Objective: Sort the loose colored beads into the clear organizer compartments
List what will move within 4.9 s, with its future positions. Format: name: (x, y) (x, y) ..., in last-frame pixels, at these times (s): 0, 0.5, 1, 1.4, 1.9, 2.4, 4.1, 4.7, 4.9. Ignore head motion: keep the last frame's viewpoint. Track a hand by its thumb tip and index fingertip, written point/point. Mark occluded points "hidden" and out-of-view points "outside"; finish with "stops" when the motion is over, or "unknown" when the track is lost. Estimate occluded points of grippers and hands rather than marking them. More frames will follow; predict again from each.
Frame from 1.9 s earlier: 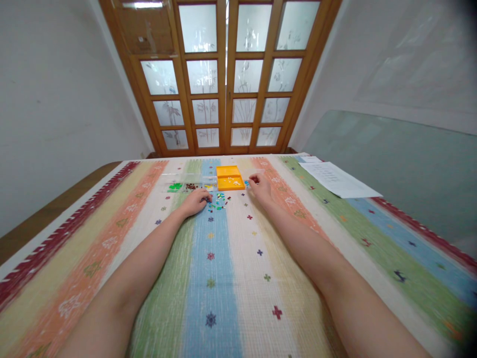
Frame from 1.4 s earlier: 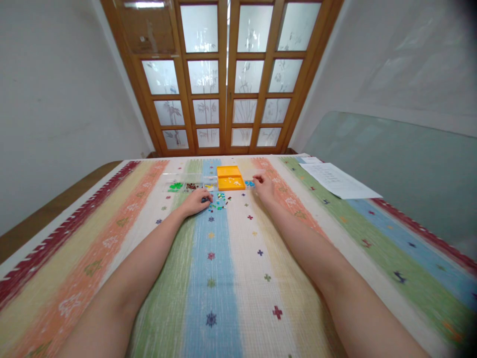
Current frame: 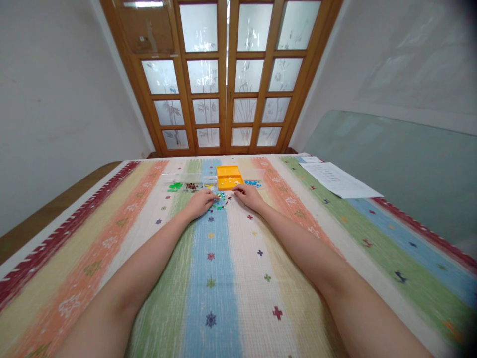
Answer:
small green bead: hidden hidden hidden (215, 201) (214, 200) (206, 190) hidden hidden hidden
small blue bead: hidden hidden hidden hidden hidden (224, 200) (250, 179) (247, 180) hidden
left hand: (214, 201)/(219, 200) (215, 202)/(220, 202) (213, 203)/(217, 205) (215, 205)/(216, 205) (214, 205)/(215, 206) (207, 194)/(207, 193) unknown
right hand: (237, 193)/(231, 193) (234, 195)/(229, 195) (234, 195)/(229, 195) (226, 202)/(220, 200) (225, 205)/(218, 203) (224, 205)/(222, 205) (252, 180)/(249, 178) (249, 182)/(246, 181) (245, 184)/(242, 183)

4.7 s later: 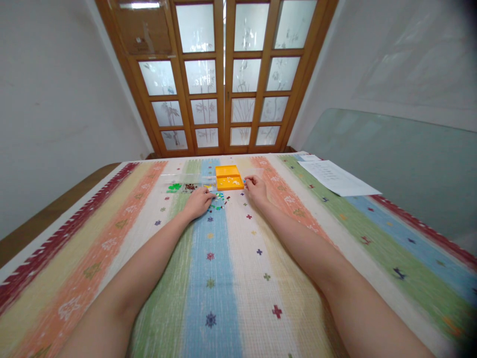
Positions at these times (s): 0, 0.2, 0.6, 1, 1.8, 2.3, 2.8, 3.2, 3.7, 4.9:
small brown bead: hidden (208, 194) (205, 193) (204, 193) (192, 187) hidden hidden hidden hidden hidden
small white bead: hidden hidden hidden hidden hidden hidden (228, 192) (238, 183) hidden hidden
left hand: (212, 199)/(218, 199) (209, 198)/(213, 199) (205, 198)/(207, 198) (202, 195)/(205, 196) (192, 189)/(193, 187) (190, 185)/(190, 183) (189, 185)/(190, 179) (198, 189)/(202, 186) (212, 199)/(216, 199) (207, 201)/(210, 201)
right hand: (248, 181)/(245, 180) (244, 183)/(240, 183) (222, 203)/(216, 197) (221, 203)/(216, 201) (222, 204)/(219, 203) (222, 204)/(221, 204) (229, 192)/(228, 193) (238, 183)/(238, 184) (238, 185)/(236, 182) (234, 187)/(233, 187)

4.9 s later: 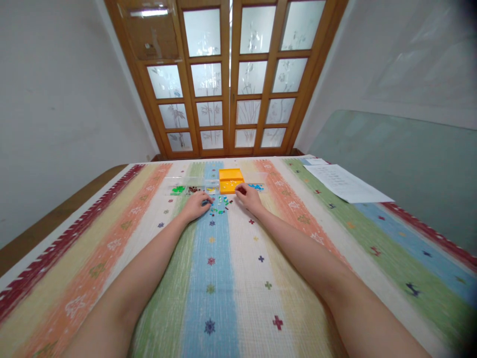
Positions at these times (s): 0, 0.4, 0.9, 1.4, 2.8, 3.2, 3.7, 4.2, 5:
right hand: (237, 192)/(235, 192) (239, 190)/(236, 184) (236, 193)/(232, 193) (230, 199)/(228, 199) (231, 201)/(228, 202) (231, 203)/(226, 202) (230, 204)/(227, 204) (231, 203)/(230, 204) (232, 202)/(231, 204)

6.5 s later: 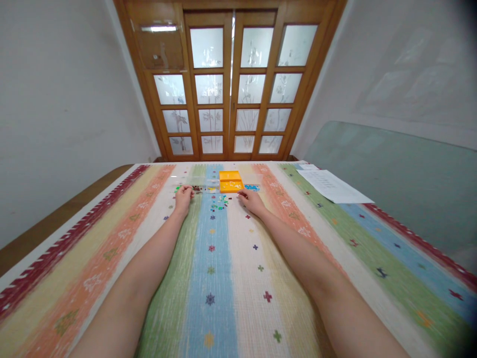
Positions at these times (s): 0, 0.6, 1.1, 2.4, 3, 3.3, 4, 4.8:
small blue bead: hidden hidden hidden (230, 199) (233, 195) (244, 188) hidden hidden
left hand: (192, 189)/(192, 189) (186, 187)/(184, 184) (212, 203)/(215, 203) (214, 204)/(216, 201) (221, 207)/(224, 202) (220, 206)/(224, 202) (217, 205)/(220, 202) (210, 204)/(216, 203)
right hand: (240, 197)/(237, 194) (240, 197)/(237, 197) (237, 199)/(236, 200) (232, 201)/(230, 202) (235, 197)/(233, 199) (245, 191)/(242, 191) (245, 192)/(241, 191) (232, 203)/(232, 204)

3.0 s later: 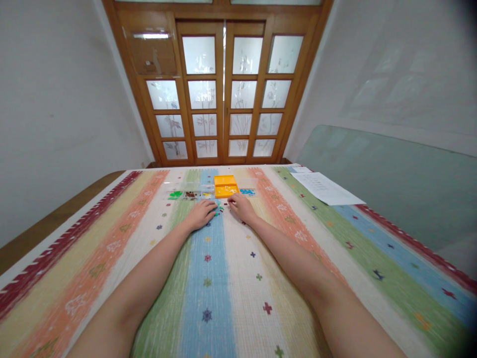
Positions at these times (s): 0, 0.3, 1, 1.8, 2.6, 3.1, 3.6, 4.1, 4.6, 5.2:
small blue bead: (229, 200) (239, 193) hidden hidden hidden hidden hidden hidden hidden hidden
small green bead: hidden hidden hidden (210, 206) (206, 201) (171, 193) hidden hidden hidden hidden
left hand: (216, 214)/(220, 208) (216, 212)/(219, 207) (213, 211)/(216, 208) (205, 210)/(211, 209) (206, 205)/(207, 204) (171, 194)/(171, 194) (181, 194)/(181, 195) (203, 212)/(204, 212) stops
right hand: (230, 203)/(228, 204) (241, 196)/(238, 196) (240, 197)/(237, 196) (228, 208)/(228, 209) (231, 195)/(228, 196) (226, 201)/(224, 202) stops

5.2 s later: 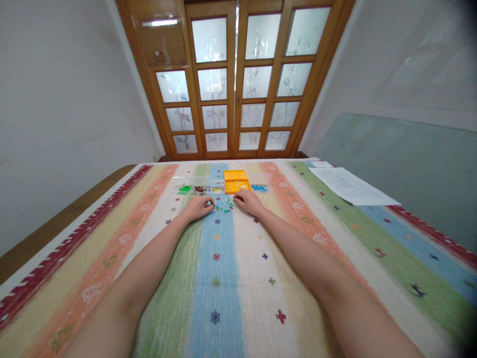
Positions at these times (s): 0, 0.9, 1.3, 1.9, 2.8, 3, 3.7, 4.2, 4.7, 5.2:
small blue bead: hidden hidden hidden (226, 207) (260, 184) hidden hidden hidden hidden hidden
small green bead: hidden hidden hidden hidden (222, 208) (222, 207) (200, 190) (183, 188) hidden hidden
left hand: (212, 207)/(213, 207) (207, 198)/(208, 198) (215, 207)/(216, 206) (216, 208)/(217, 207) (220, 211)/(222, 210) (220, 211)/(222, 210) (201, 193)/(201, 192) (185, 188)/(184, 188) (188, 190)/(186, 190) (202, 195)/(201, 196)
right hand: (235, 199)/(234, 201) (235, 199)/(234, 202) (231, 207)/(230, 207) (228, 212)/(225, 213) (261, 184)/(261, 187) (249, 188)/(249, 189) (224, 210)/(222, 206) (226, 210)/(225, 210) stops

